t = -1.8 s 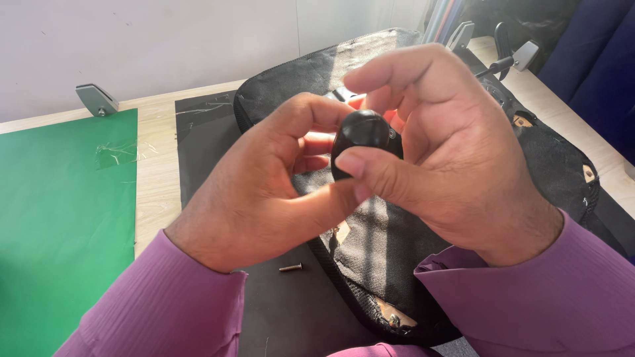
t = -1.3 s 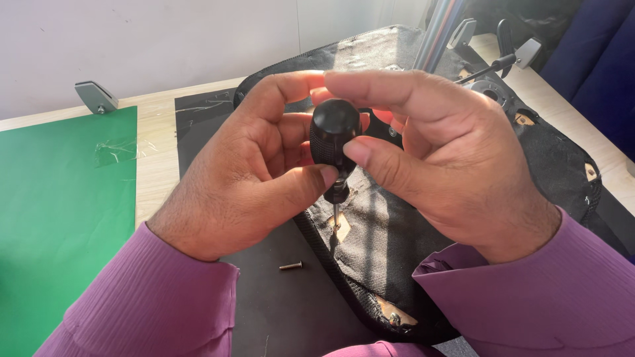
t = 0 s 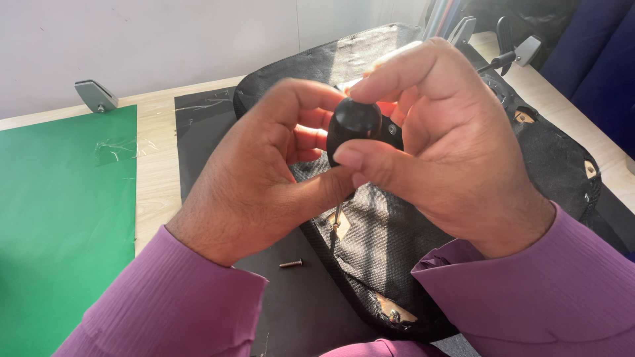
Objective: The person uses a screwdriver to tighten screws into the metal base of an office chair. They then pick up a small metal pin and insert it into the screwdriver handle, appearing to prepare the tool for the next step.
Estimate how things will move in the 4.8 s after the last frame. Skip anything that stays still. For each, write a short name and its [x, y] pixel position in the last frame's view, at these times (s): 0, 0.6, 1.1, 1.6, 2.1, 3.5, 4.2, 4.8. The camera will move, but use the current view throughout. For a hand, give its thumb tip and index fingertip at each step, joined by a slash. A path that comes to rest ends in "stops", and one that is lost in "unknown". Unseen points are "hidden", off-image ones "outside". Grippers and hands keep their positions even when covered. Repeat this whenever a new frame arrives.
left hand: [358, 177]/[346, 113] [351, 170]/[338, 112] [357, 156]/[340, 112] [354, 163]/[349, 118] [359, 166]/[338, 113] [355, 175]/[344, 130] [365, 183]/[351, 126] [349, 174]/[343, 115]
right hand: [340, 149]/[362, 94] [364, 145]/[381, 101] [380, 138]/[394, 99] [376, 141]/[390, 100] [367, 142]/[386, 97] [362, 160]/[364, 113] [337, 162]/[361, 110] [355, 159]/[374, 115]

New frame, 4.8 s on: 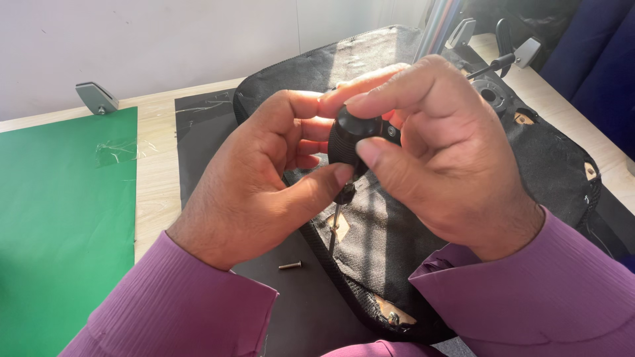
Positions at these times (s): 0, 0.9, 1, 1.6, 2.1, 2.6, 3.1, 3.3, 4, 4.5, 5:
black-handled screwdriver: [350, 149] [348, 149] [354, 143] [362, 143] [369, 148] [363, 143] [339, 149] [346, 143] [353, 139] [348, 142] [347, 150]
left hand: [347, 176]/[341, 116] [357, 179]/[354, 120] [353, 178]/[351, 125] [365, 190]/[351, 131] [368, 190]/[349, 129] [369, 194]/[356, 133] [361, 185]/[351, 131] [358, 183]/[352, 127] [365, 176]/[350, 126] [360, 184]/[346, 123] [353, 183]/[351, 132]
right hand: [353, 160]/[372, 117] [350, 162]/[372, 117] [341, 166]/[369, 114] [341, 164]/[366, 105] [337, 172]/[370, 113] [345, 159]/[376, 114] [345, 161]/[367, 115] [335, 162]/[365, 114] [330, 164]/[356, 105] [343, 156]/[369, 109] [358, 159]/[379, 122]

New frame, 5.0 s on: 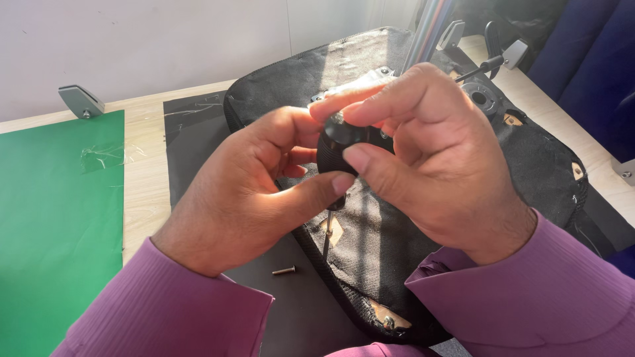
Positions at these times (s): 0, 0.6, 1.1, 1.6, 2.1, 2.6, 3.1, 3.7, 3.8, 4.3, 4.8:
black-handled screwdriver: [338, 154] [332, 149] [352, 156] [360, 153] [364, 165] [349, 169] [389, 162] [347, 218] [336, 236] [330, 252] [330, 251]
small silver screw: [284, 271] [284, 271] [284, 271] [284, 271] [284, 271] [284, 271] [291, 266] [291, 261] [286, 248] [269, 122] [276, 141]
left hand: [344, 186]/[342, 136] [345, 187]/[345, 136] [352, 197]/[324, 94] [323, 181]/[318, 110] [283, 161]/[289, 140] [227, 202]/[226, 190] [290, 267]/[285, 243] [295, 264]/[286, 259] [290, 250]/[281, 246] [271, 123]/[263, 118] [280, 143]/[271, 138]
right hand: [349, 163]/[370, 126] [337, 162]/[328, 110] [359, 166]/[318, 97] [353, 164]/[364, 106] [350, 170]/[338, 126] [342, 197]/[347, 132] [355, 174]/[363, 151] [331, 249]/[341, 198] [329, 275]/[332, 212] [328, 288]/[322, 214] [328, 287]/[324, 214]

